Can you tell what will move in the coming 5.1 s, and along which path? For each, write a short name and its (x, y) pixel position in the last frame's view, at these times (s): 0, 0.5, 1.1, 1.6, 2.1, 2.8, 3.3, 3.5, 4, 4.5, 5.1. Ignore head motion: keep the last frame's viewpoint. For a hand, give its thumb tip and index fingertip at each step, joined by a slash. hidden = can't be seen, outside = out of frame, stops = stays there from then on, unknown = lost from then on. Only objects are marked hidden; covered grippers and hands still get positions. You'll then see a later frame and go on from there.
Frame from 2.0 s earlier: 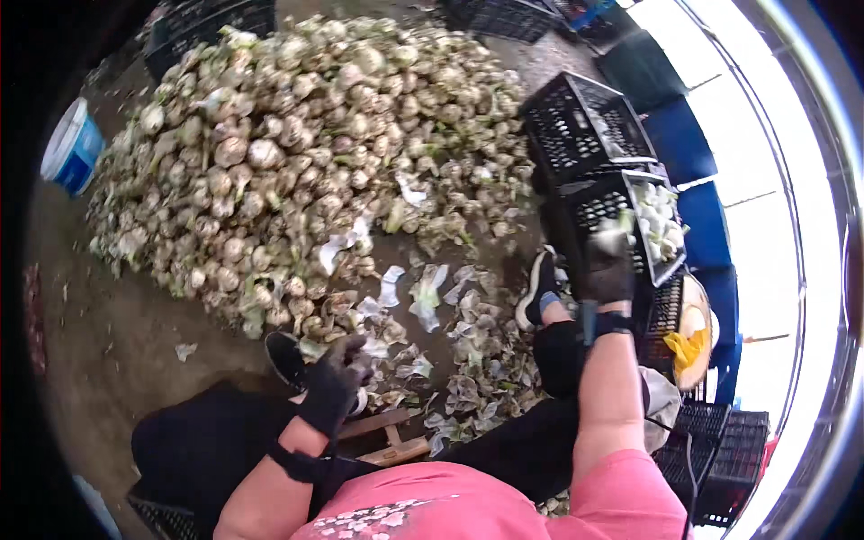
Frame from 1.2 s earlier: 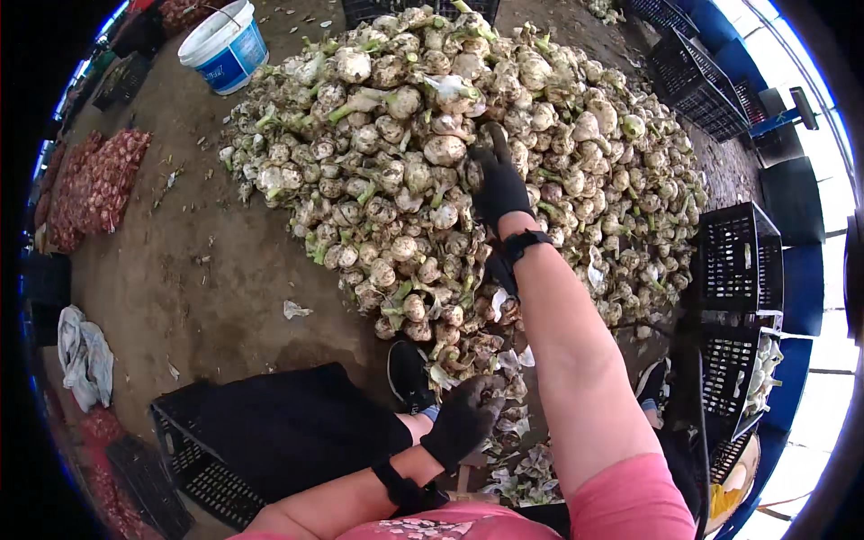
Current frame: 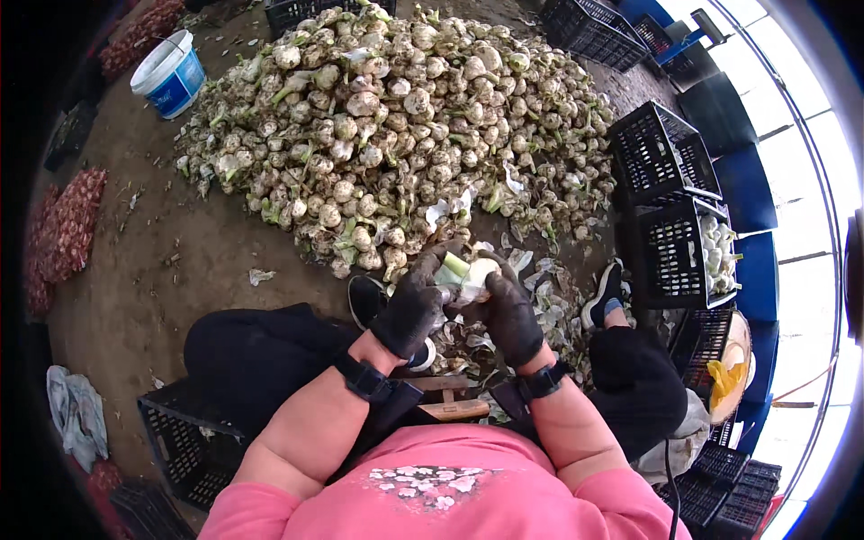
garlic bulb: (473, 277) (488, 311) (479, 302) (472, 293) (485, 288) (494, 311) (491, 310) (490, 318) (592, 292) hidden hidden
left hand: (454, 286)/(462, 248) (454, 308)/(476, 301) (481, 322)/(490, 325) (464, 318)/(473, 309) (464, 339)/(482, 314) (458, 323)/(478, 301) (458, 324)/(474, 307) (464, 329)/(478, 313) (481, 355)/(496, 311) (491, 371)/(500, 358) (452, 374)/(446, 366)
right hand: (483, 278)/(475, 254) (505, 281)/(479, 284) (500, 303)/(485, 285) (491, 293)/(484, 284) (492, 285)/(484, 274) (542, 311)/(557, 285) (522, 290)/(513, 288) (505, 300)/(507, 301) (603, 274)/(591, 266) (429, 311)/(426, 271) (445, 317)/(440, 299)

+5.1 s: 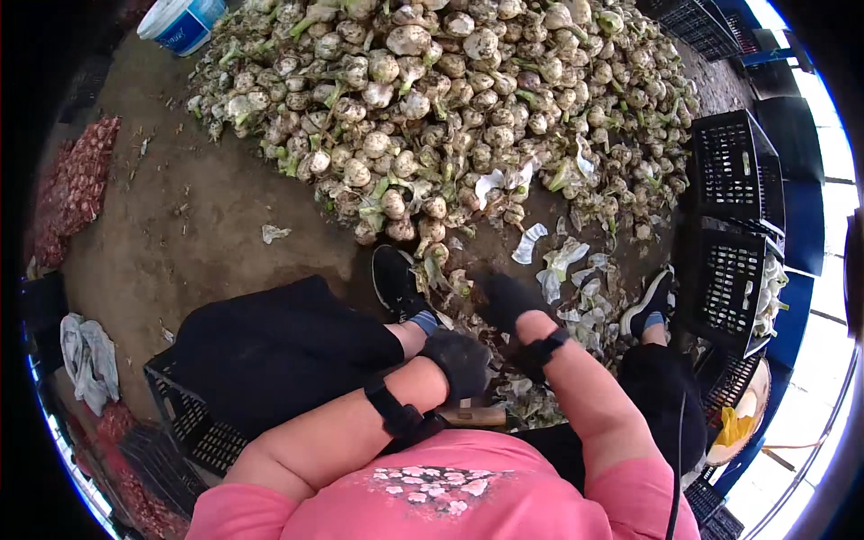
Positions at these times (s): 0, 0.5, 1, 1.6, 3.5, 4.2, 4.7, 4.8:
garlic bulb: hidden (531, 310) (537, 346) (533, 318) (520, 354) (531, 348) (528, 318) (522, 321)
left hand: (475, 379)/(470, 365) (499, 331)/(511, 289) (523, 345)/(542, 312) (512, 306)/(524, 299) (506, 350)/(538, 329) (493, 334)/(512, 325) (500, 323)/(509, 279) (516, 347)/(533, 291)
right hand: (479, 301)/(476, 279) (536, 313)/(538, 306) (572, 327)/(569, 292) (515, 330)/(548, 293) (529, 326)/(516, 302) (540, 344)/(529, 331) (555, 318)/(540, 305) (545, 318)/(531, 302)

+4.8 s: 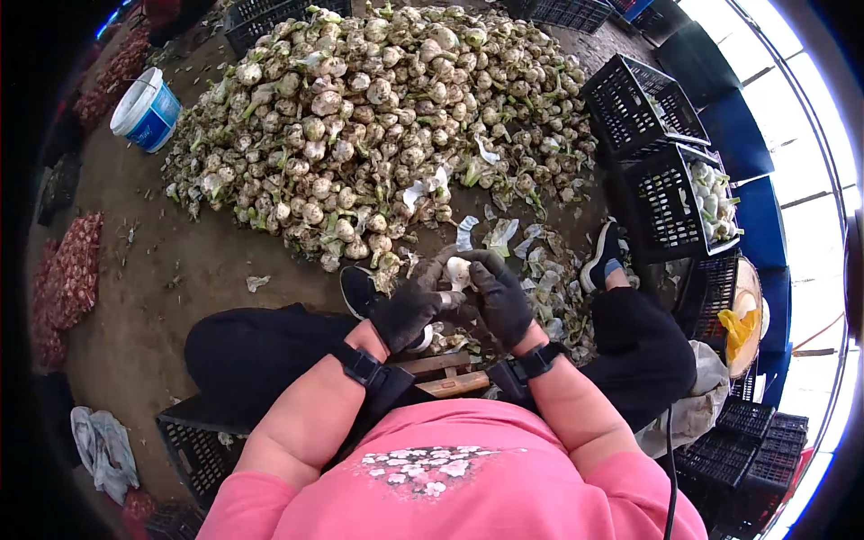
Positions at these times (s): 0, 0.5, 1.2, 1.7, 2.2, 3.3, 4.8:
garlic bulb: (458, 273) (445, 280) (556, 228) hidden hidden hidden hidden
garlic bulb: hidden hidden hidden hidden (503, 190) (467, 269) (463, 286)
left hand: (457, 292)/(460, 249) (444, 289)/(446, 255) (460, 312)/(462, 275) (455, 311)/(460, 287) (444, 312)/(447, 285) (444, 268)/(455, 258) (442, 292)/(469, 263)
right hand: (474, 262)/(460, 256) (457, 282)/(458, 291) (562, 202)/(554, 200) (476, 241)/(480, 225) (503, 196)/(511, 179) (459, 280)/(466, 249) (477, 257)/(450, 259)

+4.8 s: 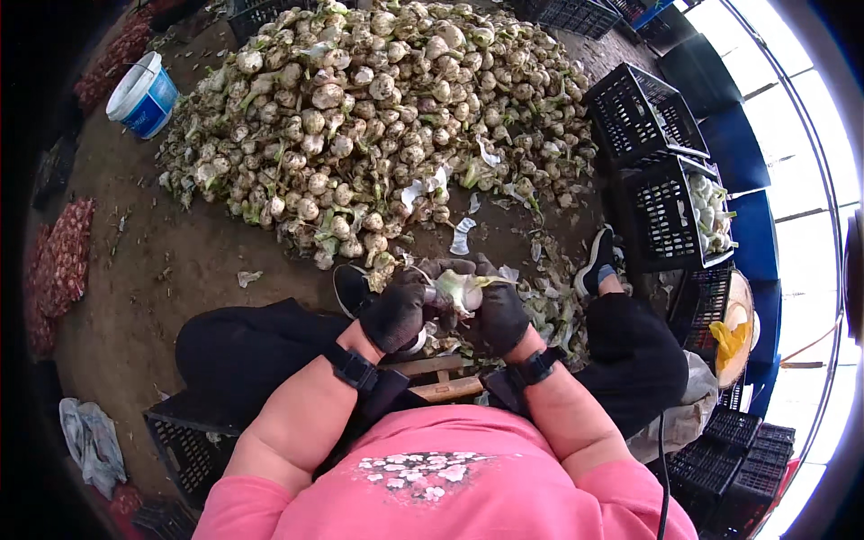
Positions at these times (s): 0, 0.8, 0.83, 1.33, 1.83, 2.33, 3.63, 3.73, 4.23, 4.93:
garlic bulb: (462, 292) (456, 275) (455, 275) (452, 277) (473, 279) (667, 99) hidden hidden hidden hidden
left hand: (442, 297)/(469, 269) (458, 297)/(458, 257) (458, 294)/(459, 254) (446, 293)/(452, 254) (458, 311)/(465, 258) (464, 320)/(465, 291) (445, 291)/(442, 263) (435, 290)/(430, 259) (449, 285)/(457, 260) (421, 271)/(433, 251)
right hand: (477, 262)/(450, 263) (476, 268)/(468, 261) (474, 267)/(464, 263) (469, 274)/(478, 279) (473, 286)/(466, 263) (596, 142)/(590, 137) (398, 270)/(395, 253) (387, 257)/(387, 246) (439, 241)/(435, 236) (432, 289)/(451, 247)

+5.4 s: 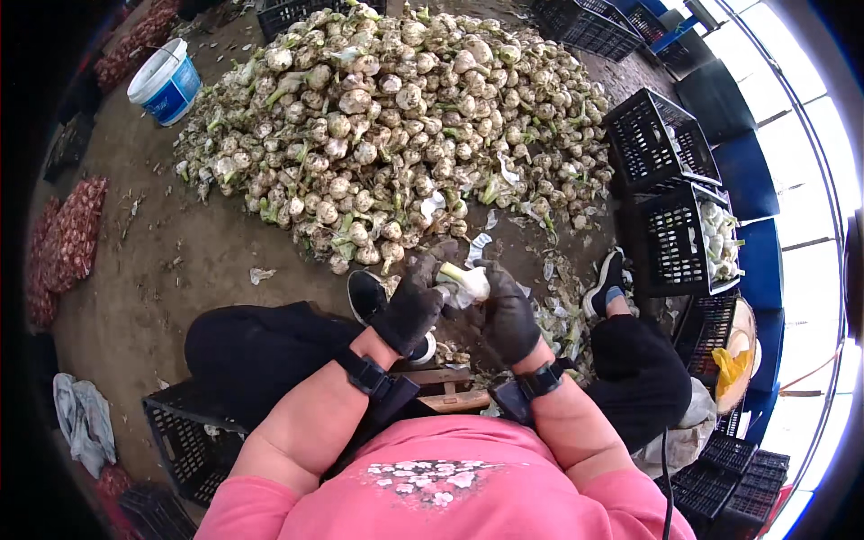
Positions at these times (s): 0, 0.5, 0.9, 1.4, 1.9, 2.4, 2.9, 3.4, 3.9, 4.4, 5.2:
garlic bulb: (471, 285) (476, 291) (481, 280) (460, 281) (459, 283) (456, 287) (467, 279) (459, 287) (474, 312) (630, 201) hidden
left hand: (449, 286)/(455, 248) (439, 284)/(452, 277) (458, 302)/(458, 261) (461, 311)/(454, 256) (465, 316)/(454, 266) (458, 316)/(459, 267) (465, 310)/(463, 263) (453, 315)/(473, 291) (463, 335)/(484, 316) (467, 328)/(469, 317) (448, 288)/(442, 261)
right hand: (495, 263)/(476, 265) (499, 269)/(474, 274) (492, 277)/(487, 264) (466, 294)/(474, 298) (461, 293)/(477, 296) (469, 291)/(474, 297) (486, 273)/(481, 276) (490, 278)/(497, 271) (498, 266)/(501, 253) (618, 193)/(612, 193) (535, 201)/(535, 194)

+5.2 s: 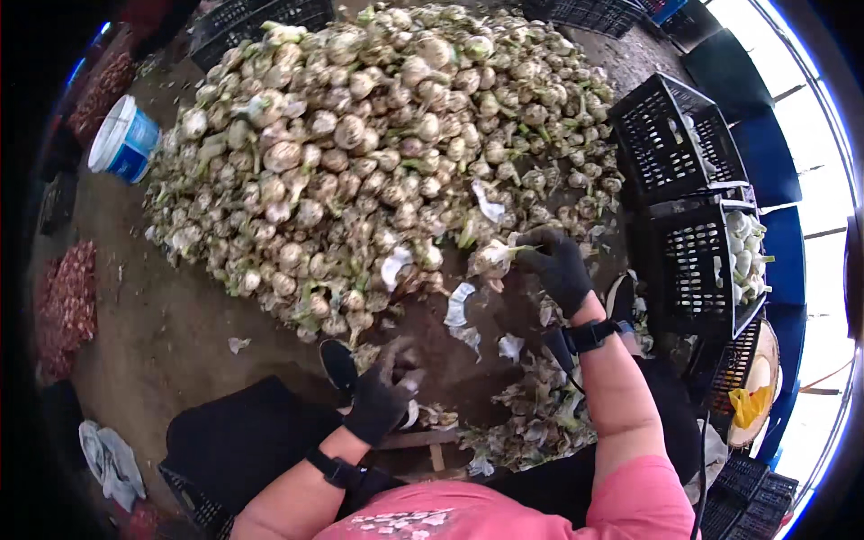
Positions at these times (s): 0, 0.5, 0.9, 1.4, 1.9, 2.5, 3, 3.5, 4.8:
garlic bulb: (491, 259) (396, 366) (422, 385) (421, 388) (421, 388) (434, 407) (437, 407) (434, 389) (427, 407)
left hand: (415, 373)/(407, 340) (398, 393)/(408, 353) (401, 394)/(394, 351) (396, 389)/(408, 373) (394, 396)/(400, 347) (399, 429)/(425, 402) (399, 376)/(404, 374) (424, 412)/(430, 354) (425, 426)/(435, 381)
right hand: (519, 253)/(521, 240) (393, 396)/(395, 334) (418, 395)/(427, 350) (412, 408)/(424, 362) (426, 398)/(425, 360) (458, 362)/(418, 373) (464, 374)/(427, 377) (457, 386)/(443, 366) (468, 370)/(452, 369)

